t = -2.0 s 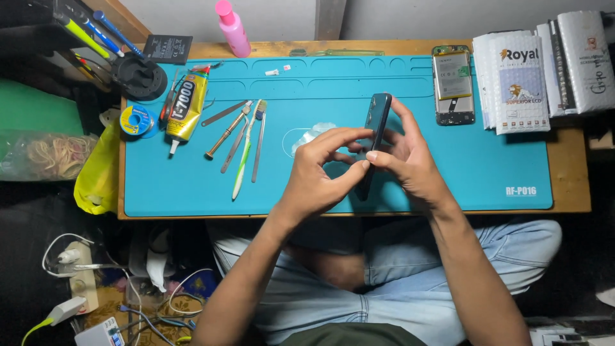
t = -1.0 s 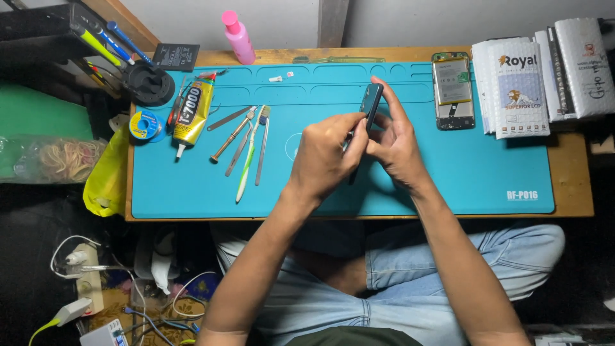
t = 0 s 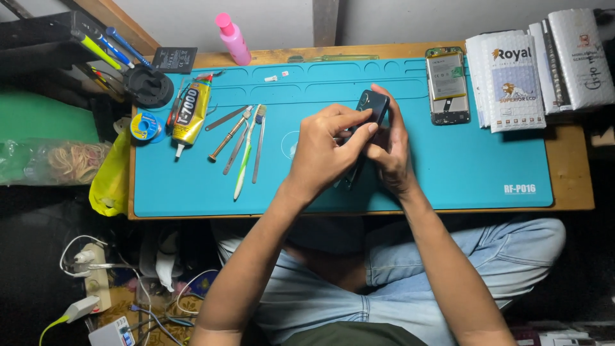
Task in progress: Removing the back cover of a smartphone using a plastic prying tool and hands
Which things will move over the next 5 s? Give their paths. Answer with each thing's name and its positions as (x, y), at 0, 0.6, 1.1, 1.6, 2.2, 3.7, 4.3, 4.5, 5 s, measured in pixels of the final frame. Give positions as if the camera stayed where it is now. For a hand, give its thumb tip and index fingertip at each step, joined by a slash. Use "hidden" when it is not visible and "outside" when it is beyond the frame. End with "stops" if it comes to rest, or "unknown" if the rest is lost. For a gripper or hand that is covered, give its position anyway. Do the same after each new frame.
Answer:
black smartphone: (369, 136) (375, 130) (378, 128) (370, 136) (378, 127) (377, 124) (379, 125) (374, 133) (375, 124)
dark phone back cover: (360, 135) (369, 117) (368, 122) (363, 133) (372, 113) (370, 107) (369, 111) (357, 126) (370, 119)
left hand: (372, 127)/(373, 110) (369, 124)/(365, 124) (372, 124)/(372, 119) (372, 122)/(373, 112) (368, 120)/(368, 120) (369, 128)/(368, 116) (368, 116)/(369, 117) (359, 114)/(364, 112) (369, 128)/(373, 117)
right hand: (366, 143)/(380, 87) (358, 141)/(380, 89) (371, 154)/(382, 91) (369, 140)/(379, 81) (381, 150)/(382, 90) (358, 144)/(379, 93) (362, 154)/(382, 100) (373, 157)/(384, 94) (393, 142)/(388, 102)

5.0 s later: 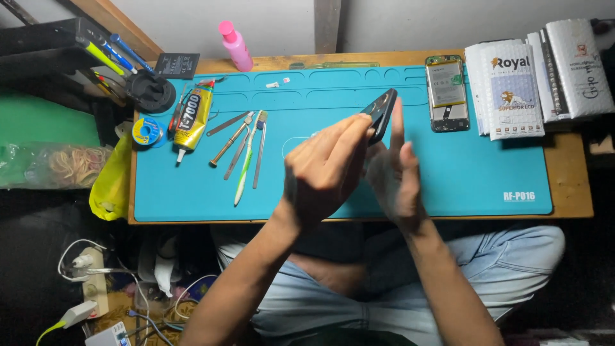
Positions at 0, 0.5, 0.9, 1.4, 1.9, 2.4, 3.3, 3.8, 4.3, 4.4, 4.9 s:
black smartphone: (376, 130) (370, 134) (370, 128) (377, 127) (380, 135) (379, 139) (378, 134) (387, 150) (356, 133) (355, 135) (371, 148)
dark phone back cover: (371, 125) (368, 131) (368, 125) (375, 124) (378, 132) (377, 136) (373, 129) (386, 149) (352, 131) (351, 133) (365, 146)
left hand: (369, 134)/(374, 123) (367, 161)/(373, 153) (371, 151)/(377, 140) (379, 151)/(385, 140) (395, 165)/(397, 141) (392, 172)/(402, 146) (374, 151)/(386, 144) (381, 188)/(382, 159) (349, 126)/(356, 129) (350, 119)/(356, 128) (362, 138)/(363, 128)
right hand: (394, 147)/(388, 108) (390, 96)/(339, 106) (393, 96)/(344, 113) (396, 90)/(343, 110) (401, 93)/(347, 110) (398, 101)/(358, 123) (396, 103)/(343, 118) (410, 111)/(352, 129) (390, 147)/(387, 100) (343, 170)/(383, 100) (356, 159)/(360, 121)

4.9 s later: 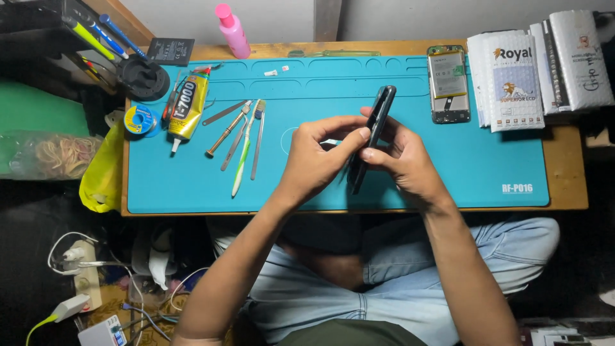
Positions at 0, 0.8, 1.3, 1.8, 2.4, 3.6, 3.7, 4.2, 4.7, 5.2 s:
black smartphone: (374, 140) (375, 140) (372, 136) (381, 137) (395, 134) (407, 119) (401, 121) (398, 125) (397, 124) (406, 121)
dark phone back cover: (367, 138) (369, 137) (359, 130) (342, 127) (333, 133) (337, 143) stops
translucent plastic prying disc: hidden hidden hidden hidden hidden (308, 144) (307, 142) (192, 143) stops
left hand: (366, 130)/(366, 120) (368, 121)/(370, 106) (352, 117)/(362, 111) (339, 113)/(346, 111) (335, 120)/(335, 122) (311, 154)/(295, 135) (298, 149)/(291, 135) (169, 156)/(177, 143) (260, 148)/(249, 137) (351, 159)/(339, 127)
right hand: (358, 152)/(362, 114) (352, 158)/(363, 116) (355, 156)/(366, 115) (384, 147)/(376, 115) (375, 135)/(380, 122) (423, 113)/(409, 97) (418, 114)/(403, 98) (411, 122)/(391, 100) (409, 122)/(395, 101) (426, 118)/(406, 98)

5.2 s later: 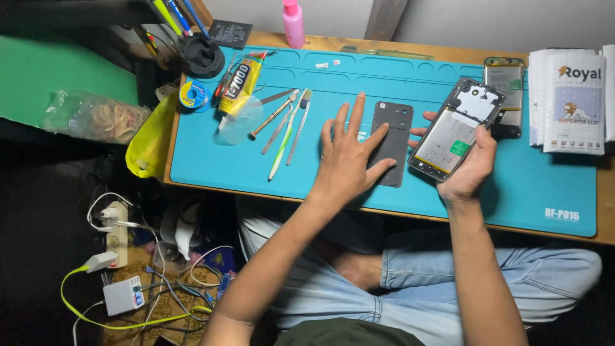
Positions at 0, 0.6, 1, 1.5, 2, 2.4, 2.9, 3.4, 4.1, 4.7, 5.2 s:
black smartphone: (455, 130) (451, 133) (451, 131) (454, 128) (454, 125) (445, 129) (431, 139) (426, 147) (426, 147) (428, 144) (440, 136)
gold precision screwdriver: (273, 115) (285, 103) (287, 109) (358, 131) (338, 134) (337, 143) stops
small white SIM ejector tool: (322, 65) (322, 65) (322, 65) (322, 65) (322, 65) (322, 65) (355, 84) (408, 114) (408, 113) (408, 112) (322, 62)
left hand: (393, 160)/(385, 127) (275, 113)/(283, 102) (288, 108)/(297, 92) (356, 140)/(361, 124) (333, 131)/(330, 117) (325, 70)/(324, 62) (332, 58)/(328, 63) (410, 112)/(410, 106) (414, 112)/(414, 105) (412, 112)/(412, 104) (321, 65)/(324, 63)
right hand: (479, 129)/(459, 107) (472, 130)/(454, 108) (482, 127)/(456, 110) (484, 128)/(455, 108) (479, 128)/(448, 100) (451, 132)/(446, 107) (424, 137)/(434, 117) (406, 143)/(445, 115) (402, 146)/(449, 112) (402, 147)/(458, 102) (431, 130)/(457, 97)

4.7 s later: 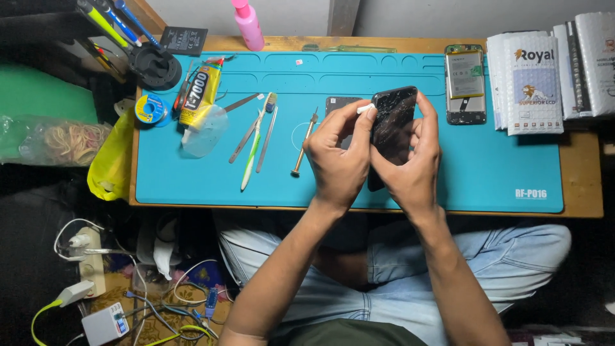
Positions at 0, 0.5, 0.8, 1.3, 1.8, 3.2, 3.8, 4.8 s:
black smartphone: (392, 137) (403, 128) (403, 128) (402, 126) (398, 126) (415, 132) (409, 113) (410, 112)
gold precision screwdriver: (305, 145) (305, 145) (305, 145) (305, 145) (305, 145) (305, 145) (305, 145) (298, 134)
small white SIM ejector tool: (365, 109) (277, 62) (279, 62) (273, 59) stops
left hand: (369, 109)/(368, 100) (278, 66)/(280, 63) (286, 65)/(281, 50) (366, 112)/(372, 109) (366, 118)/(371, 120) (315, 118)/(317, 112) (253, 121)/(257, 116) (301, 131)/(303, 123)
right hand: (367, 143)/(416, 93) (394, 124)/(416, 87) (389, 126)/(417, 89) (371, 132)/(430, 75) (370, 133)/(429, 77) (413, 123)/(411, 101) (429, 104)/(392, 87) (440, 100)/(388, 91)

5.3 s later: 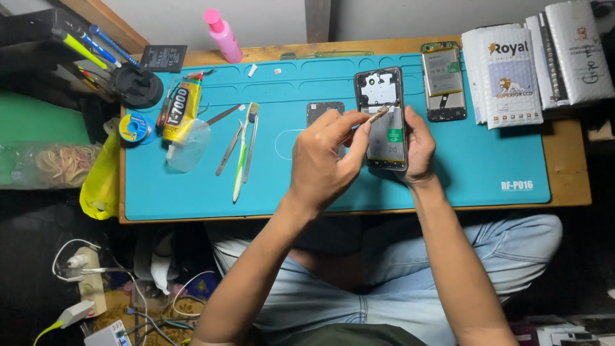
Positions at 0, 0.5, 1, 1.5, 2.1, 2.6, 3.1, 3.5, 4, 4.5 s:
gold precision screwdriver: (357, 128) (364, 123) (360, 125) (364, 121) (363, 124) (346, 135) (343, 138) (350, 130) (344, 135) (318, 145)
left hand: (365, 125)/(370, 119) (366, 123)/(373, 118) (361, 124)/(369, 119) (358, 133)/(365, 124) (360, 126)/(358, 132) (360, 133)/(355, 126) (358, 138)/(356, 127) (351, 128)/(353, 136) (352, 135)/(356, 133) (338, 147)/(337, 136)
right hand: (408, 108)/(379, 106) (405, 109)/(379, 107) (401, 111)/(373, 109) (393, 118)/(364, 114) (392, 122)/(364, 118) (393, 123)/(366, 110) (392, 124)/(364, 113) (390, 122)/(361, 107) (394, 118)/(363, 104) (396, 117)/(364, 100)

